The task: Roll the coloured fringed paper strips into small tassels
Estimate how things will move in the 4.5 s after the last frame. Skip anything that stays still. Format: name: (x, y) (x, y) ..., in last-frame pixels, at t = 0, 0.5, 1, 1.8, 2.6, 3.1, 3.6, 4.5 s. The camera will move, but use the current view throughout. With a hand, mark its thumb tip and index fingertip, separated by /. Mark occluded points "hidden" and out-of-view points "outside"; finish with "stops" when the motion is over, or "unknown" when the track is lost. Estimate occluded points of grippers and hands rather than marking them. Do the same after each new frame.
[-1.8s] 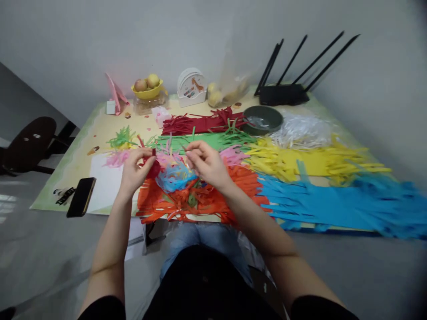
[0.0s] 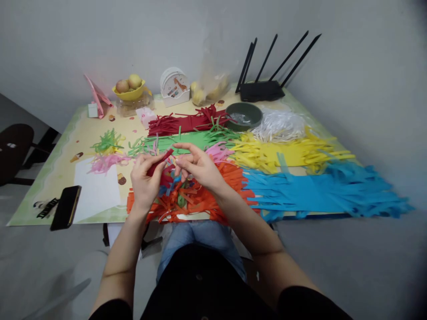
red paper tassel: (162, 168) (173, 167) (169, 160) (166, 157) (172, 161) (176, 167) (166, 158) (166, 158)
pink paper tassel: (106, 163) (106, 163) (106, 163) (106, 163) (106, 163) (106, 163) (97, 167) (164, 173)
thin threading needle: (173, 158) (181, 153) (180, 149) (178, 151) (183, 153) (203, 127) (190, 140) (175, 154)
left hand: (164, 162)/(165, 154) (175, 172)/(177, 170) (173, 162)/(176, 158) (169, 156)/(171, 153) (177, 160)/(179, 157) (178, 168)/(180, 166) (122, 145)/(120, 143) (165, 163)/(162, 151)
right hand: (174, 161)/(172, 150) (179, 154)/(182, 157) (178, 150)/(183, 154) (177, 156)/(181, 164) (180, 155)/(181, 154) (202, 125)/(201, 131) (190, 141)/(191, 144) (175, 156)/(176, 163)

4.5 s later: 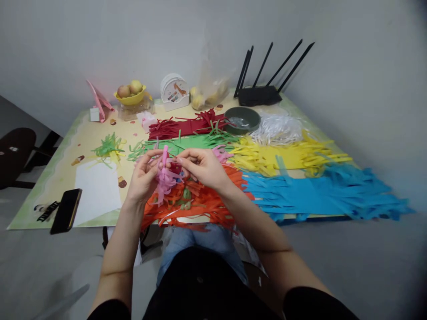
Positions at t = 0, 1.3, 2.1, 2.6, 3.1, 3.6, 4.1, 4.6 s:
pink paper tassel: (165, 176) (165, 177) (167, 180) (175, 186) stops
yellow paper tassel: (111, 154) (111, 154) (111, 154) (114, 152) (114, 160) (134, 170) (162, 177) (160, 173)
green paper tassel: (108, 146) (108, 146) (108, 146) (108, 146) (109, 161) (110, 163) (113, 168) (113, 168)
thin threading needle: (175, 157) (175, 157) (174, 158) (208, 129) (199, 137) (171, 153) stops
left hand: (166, 166)/(162, 154) (166, 163)/(166, 159) (172, 171)/(174, 169) (130, 158)/(131, 159) (110, 140)/(109, 142) (131, 147)/(131, 143) (164, 154)/(161, 154) (169, 159)/(167, 156)
right hand: (175, 159)/(176, 166) (175, 161)/(178, 155) (175, 157)/(176, 159) (207, 128)/(209, 132) (196, 139)/(198, 141) (172, 156)/(171, 155) (172, 158)/(173, 161) (174, 158)/(175, 161)

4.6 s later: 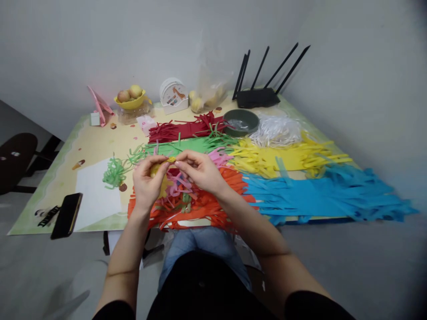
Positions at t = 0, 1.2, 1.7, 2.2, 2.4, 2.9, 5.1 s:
yellow paper tassel: (160, 178) (157, 190) stops
green paper tassel: (113, 172) (115, 174) (109, 165) (167, 166) (167, 166) (169, 173) (151, 154)
thin threading needle: (172, 161) (200, 146) (176, 154) (171, 153) (183, 148) (172, 162) hidden
white ribbon string: hidden (193, 167) hidden hidden hidden hidden (259, 73)
left hand: (169, 164)/(167, 160) (106, 177)/(108, 175) (100, 167)/(100, 165) (166, 158)/(164, 156) (162, 159)/(157, 154) (167, 162)/(161, 156) (153, 125)/(154, 136)
right hand: (174, 162)/(175, 165) (196, 147)/(201, 147) (176, 155)/(181, 156) (171, 152)/(171, 154) (182, 152)/(182, 153) (173, 163)/(175, 166) unknown

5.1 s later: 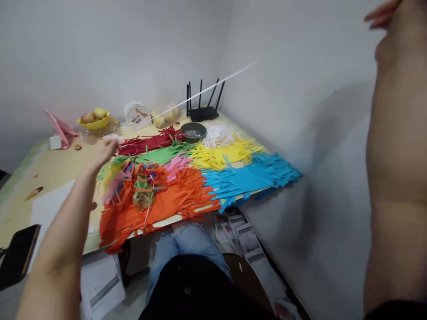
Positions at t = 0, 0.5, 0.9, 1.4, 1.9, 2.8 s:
red paper tassel: hidden hidden hidden hidden (158, 161) (162, 177)
pink paper tassel: (112, 188) (112, 188) (112, 188) (112, 188) (149, 168) hidden
yellow paper tassel: (113, 171) (113, 171) (113, 171) (113, 171) (149, 175) (140, 186)
green paper tassel: (117, 163) (117, 157) (117, 149) (117, 149) (159, 149) hidden
blue paper tassel: (122, 189) (122, 189) (122, 189) (122, 189) (156, 163) (133, 183)
white ribbon string: (187, 100) (150, 204) (146, 192) (125, 193) (86, 187) (76, 160)
left hand: (120, 141)/(121, 150) (139, 153)/(138, 147) (151, 201)/(150, 201) (113, 202)/(112, 209) (66, 197)/(64, 203) (65, 155)/(70, 164)

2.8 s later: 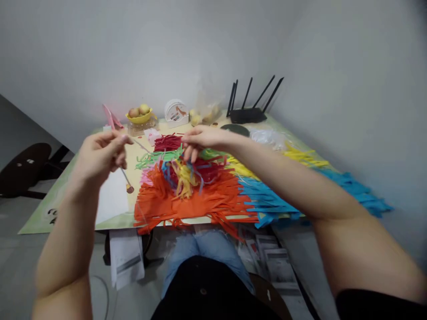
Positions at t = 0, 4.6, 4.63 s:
red paper tassel: (206, 172) (116, 155) (128, 156)
yellow paper tassel: (185, 178) (178, 144) (183, 154)
blue paper tassel: (169, 173) (122, 141) (133, 145)
white ribbon string: (139, 145) (164, 144) (170, 141)
left hand: (130, 139)/(131, 147) (172, 147)/(169, 147) (178, 153)/(175, 152)
right hand: (180, 141)/(186, 147) (135, 116)/(142, 119) (134, 107)/(140, 109)

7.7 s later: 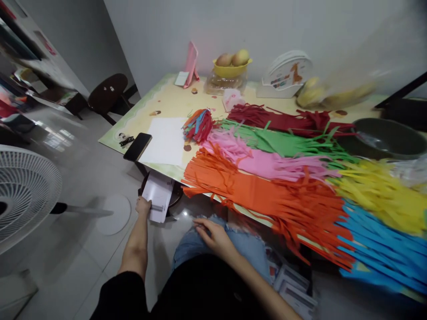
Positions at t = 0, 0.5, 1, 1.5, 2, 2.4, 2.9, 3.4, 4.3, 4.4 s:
white cardboard packaging envelope: (157, 196) (117, 198) (275, 227) (276, 221) (250, 210) (242, 196) (256, 216) (253, 215) (227, 175) (217, 167)
left hand: (150, 198)/(145, 197) (103, 223)/(102, 225) (256, 189)/(251, 166) (277, 195)/(256, 194) (251, 188)/(224, 181) (230, 179)/(220, 176) (236, 177)/(221, 191) (232, 184)/(213, 199) (212, 178)/(208, 189) (207, 177)/(202, 189)
right hand: (198, 229)/(191, 224) (186, 233)/(183, 212) (301, 235)/(276, 217) (313, 235)/(281, 222) (278, 221)/(260, 207) (279, 206)/(266, 198) (324, 203)/(302, 217) (351, 215)/(300, 213) (291, 204)/(277, 206) (279, 206)/(272, 213)

